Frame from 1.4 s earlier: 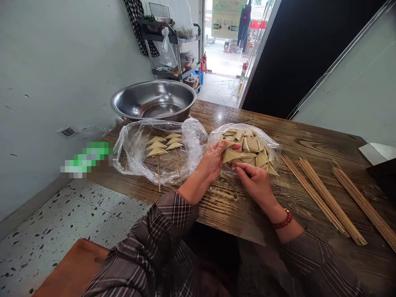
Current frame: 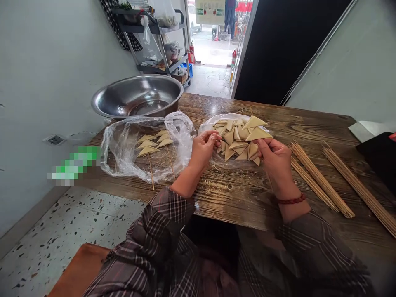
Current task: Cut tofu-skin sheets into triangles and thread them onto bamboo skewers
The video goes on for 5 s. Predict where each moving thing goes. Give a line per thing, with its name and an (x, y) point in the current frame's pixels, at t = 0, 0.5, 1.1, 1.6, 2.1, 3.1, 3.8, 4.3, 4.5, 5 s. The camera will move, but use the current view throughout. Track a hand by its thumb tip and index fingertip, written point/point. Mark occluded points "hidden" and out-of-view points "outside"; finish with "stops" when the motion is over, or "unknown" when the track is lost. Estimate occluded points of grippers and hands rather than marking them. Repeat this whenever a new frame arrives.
bamboo skewer with tofu-skin triangles: (257, 133) (255, 133) (255, 133) (253, 134) (240, 145) (232, 154) stops
tofu-skin triangle: hidden hidden (238, 144) (225, 132) (213, 129) (206, 132) (208, 131) (210, 131) (211, 130) (214, 130)
left hand: (219, 133)/(219, 135) (237, 146)/(231, 151) (235, 149)/(239, 144) (225, 132)/(221, 134) (219, 130)/(220, 125) (207, 126)/(207, 125) (208, 127)/(209, 126) (210, 127)/(210, 126) (212, 129)/(211, 127) (215, 132)/(214, 129)
right hand: (257, 140)/(253, 145) (256, 140)/(252, 145) (255, 140)/(252, 146) (254, 142)/(249, 145) (242, 151)/(242, 158) (235, 160)/(235, 166) stops

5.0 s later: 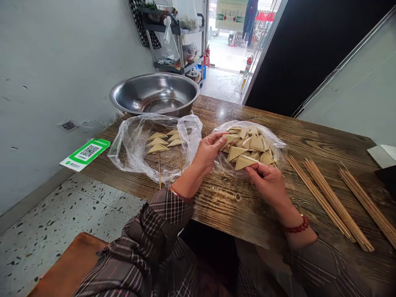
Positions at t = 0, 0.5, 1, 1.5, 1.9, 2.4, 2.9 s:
bamboo skewer with tofu-skin triangles: (243, 161) (241, 160) (241, 160) (235, 158) stops
tofu-skin triangle: (230, 136) (231, 140) (229, 140) (227, 149) stops
right hand: (246, 168)/(247, 177) (244, 167)/(243, 175) (242, 167)/(242, 175) (240, 170)/(235, 169) (240, 169)/(236, 169) (240, 167)/(234, 169) (237, 165)/(232, 169)

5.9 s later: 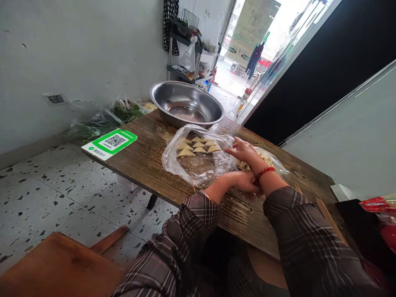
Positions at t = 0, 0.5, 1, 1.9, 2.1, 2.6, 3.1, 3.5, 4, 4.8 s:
bamboo skewer with tofu-skin triangles: (213, 148) (213, 148) (213, 148) (213, 148) (223, 155) (224, 154) (226, 149) stops
clear plastic bag for finished skewers: (200, 154) (204, 154) (206, 155) (212, 150) stops
bundle of bamboo skewers: (305, 197) (305, 197) (305, 197) (305, 197) (305, 197) (305, 197) (305, 197) (305, 197) (348, 225) (343, 218)
left hand: (258, 196)/(262, 196) (257, 194)/(256, 193) (259, 194)/(259, 196) (280, 223)/(279, 228) (278, 232)/(273, 233) (271, 237)/(268, 236) (270, 234)/(268, 232) (285, 201)/(288, 200) (278, 181)/(284, 181) (274, 182)/(279, 180)
right hand: (225, 150)/(233, 138) (237, 147)/(236, 150) (227, 150)/(234, 150) (230, 158)/(224, 159) (226, 162)/(224, 164) (229, 162)/(229, 169) (229, 162)/(225, 159) (282, 170)/(274, 167) (295, 190)/(298, 185) (298, 193)/(293, 188)

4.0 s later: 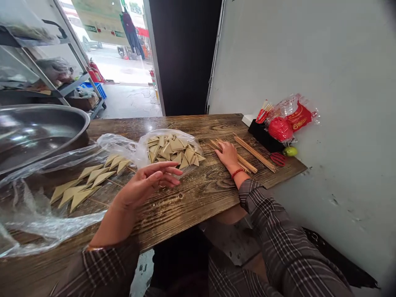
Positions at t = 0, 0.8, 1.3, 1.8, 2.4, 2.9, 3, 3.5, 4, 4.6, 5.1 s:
bundle of bamboo skewers: (238, 158) (240, 152) (240, 152) (235, 151) (232, 154) (229, 157) (229, 156) (236, 156) stops
single bamboo skewer: hidden hidden hidden hidden hidden hidden hidden (235, 168) (231, 169) (212, 159) (203, 154)
left hand: (163, 174)/(177, 164) (165, 174)/(177, 165) (165, 174)/(178, 165) (164, 173)/(177, 164) (165, 174)/(178, 165) (164, 174)/(176, 165) (157, 167)/(169, 160) (147, 156)/(153, 155) (154, 158)/(160, 159) (170, 165)/(171, 162) (170, 162)/(170, 159)
right hand: (216, 151)/(217, 144) (220, 151)/(216, 150) (219, 149)/(218, 151) (211, 148)/(209, 149) (215, 162)/(213, 158) (224, 162)/(224, 164) (225, 162)/(225, 164) (230, 158)/(229, 159) (223, 168)/(222, 166) (201, 138)/(200, 141) (194, 141)/(193, 146)

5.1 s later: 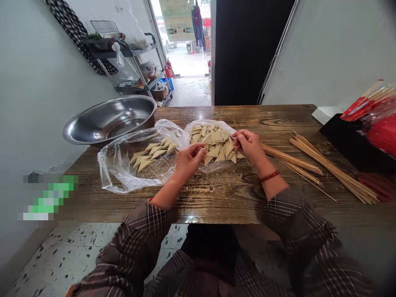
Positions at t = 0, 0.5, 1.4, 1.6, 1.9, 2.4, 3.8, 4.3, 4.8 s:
single bamboo skewer: (244, 148) (249, 152) (250, 154) (247, 155) (248, 155) (250, 154) stops
tofu-skin triangle: hidden (227, 146) (207, 140) (203, 138) (199, 136) (207, 140) (203, 141) (206, 144) hidden
left hand: (206, 150)/(207, 147) (225, 148)/(224, 150) (205, 145)/(205, 145) (203, 140)/(200, 141) (199, 140)/(196, 138) (205, 140)/(204, 140) (205, 141)/(202, 138) (206, 147)/(210, 141) (221, 167)/(220, 165)
right hand: (235, 132)/(234, 137) (237, 129)/(233, 134) (228, 140)/(222, 143) (226, 141)/(220, 144) (227, 142)/(221, 144) (221, 146)/(216, 149) (220, 149)/(213, 142) (225, 143)/(219, 137) (229, 140)/(223, 134)

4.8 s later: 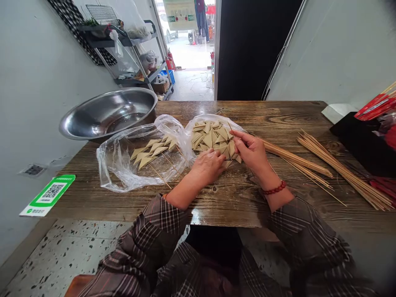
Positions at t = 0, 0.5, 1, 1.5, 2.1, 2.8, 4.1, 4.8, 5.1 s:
tofu-skin triangle: (225, 163) (225, 161) (206, 142) (216, 139) (200, 135) (202, 136) (207, 138) stops
left hand: (225, 167)/(223, 164) (224, 163)/(223, 166) (208, 142)/(207, 143) (215, 145)/(213, 141) (202, 131)/(202, 129) (204, 132)/(205, 130) (213, 137)/(213, 131) (209, 134)/(215, 136) (212, 136)/(216, 138)
right hand: (234, 139)/(228, 132) (234, 140)/(228, 134) (233, 140)/(227, 134) (233, 140)/(227, 134) (220, 153)/(212, 145) (220, 155)/(212, 148) (220, 151)/(214, 151) (218, 153)/(214, 155) (218, 153)/(214, 155)

